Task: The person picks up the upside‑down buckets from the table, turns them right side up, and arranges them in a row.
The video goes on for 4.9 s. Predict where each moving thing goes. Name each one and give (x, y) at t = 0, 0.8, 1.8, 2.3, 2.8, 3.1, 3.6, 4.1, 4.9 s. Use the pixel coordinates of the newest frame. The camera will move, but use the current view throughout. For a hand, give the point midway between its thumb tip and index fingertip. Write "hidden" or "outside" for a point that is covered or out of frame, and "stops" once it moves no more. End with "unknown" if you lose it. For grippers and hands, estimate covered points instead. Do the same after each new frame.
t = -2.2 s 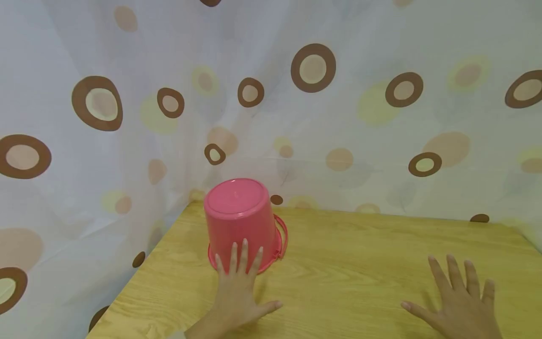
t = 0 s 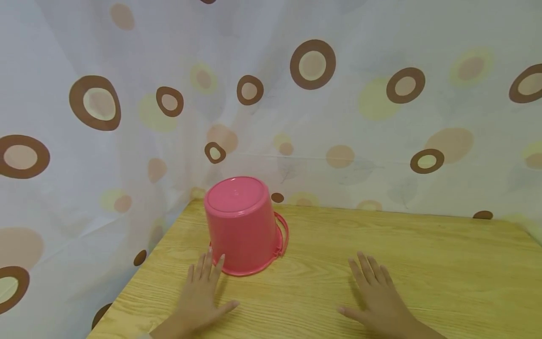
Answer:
left hand: (240, 272) (226, 263) stops
right hand: (346, 276) (315, 272) (283, 272) unknown

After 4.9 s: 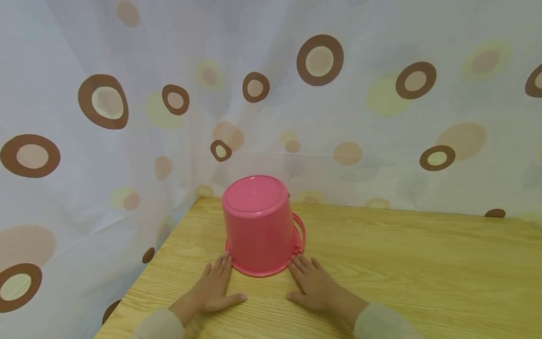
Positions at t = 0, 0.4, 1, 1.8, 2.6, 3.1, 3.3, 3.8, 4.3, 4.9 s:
pink plastic bucket: (259, 226) (263, 226) (269, 227) hidden (276, 228) (277, 228) (279, 228) (284, 229) (290, 230) (297, 231)

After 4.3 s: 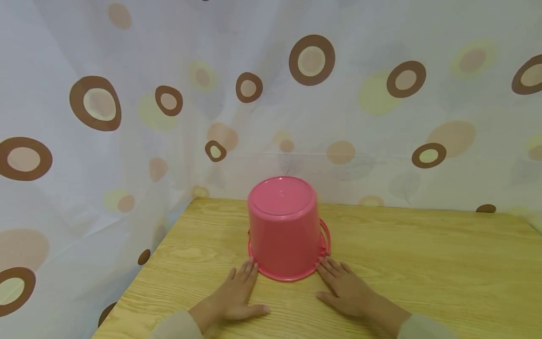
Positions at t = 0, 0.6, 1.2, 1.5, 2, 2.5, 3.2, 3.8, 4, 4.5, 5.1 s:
pink plastic bucket: (285, 229) (292, 230) (298, 232) (303, 231) (309, 232) (314, 232) (326, 232) (334, 233) (337, 233) stops

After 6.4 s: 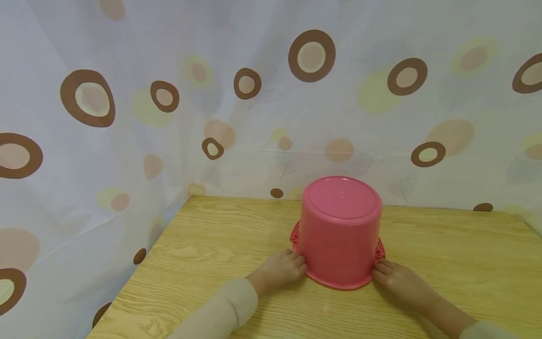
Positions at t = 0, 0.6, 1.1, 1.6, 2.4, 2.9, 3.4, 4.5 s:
pink plastic bucket: (340, 233) (342, 237) (345, 238) (344, 234) (343, 229) (342, 224) (340, 206) (345, 227)
left hand: (305, 263) (309, 269) (311, 270) (312, 268) (307, 256) (303, 239) (301, 229) (293, 211)
right hand: (376, 271) (380, 272) (385, 276) (389, 266) (384, 259) (384, 255) (384, 242) (393, 209)

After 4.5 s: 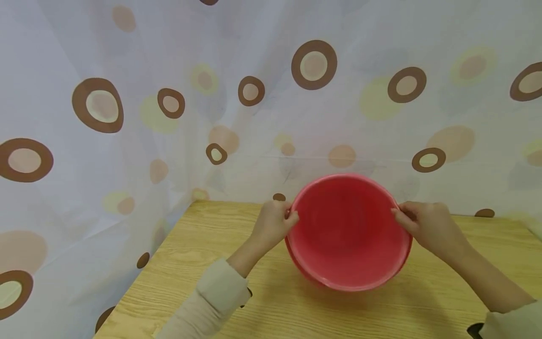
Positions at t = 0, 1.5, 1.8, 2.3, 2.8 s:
left hand: (296, 216) (304, 198) (306, 194) stops
right hand: (394, 214) (393, 203) stops

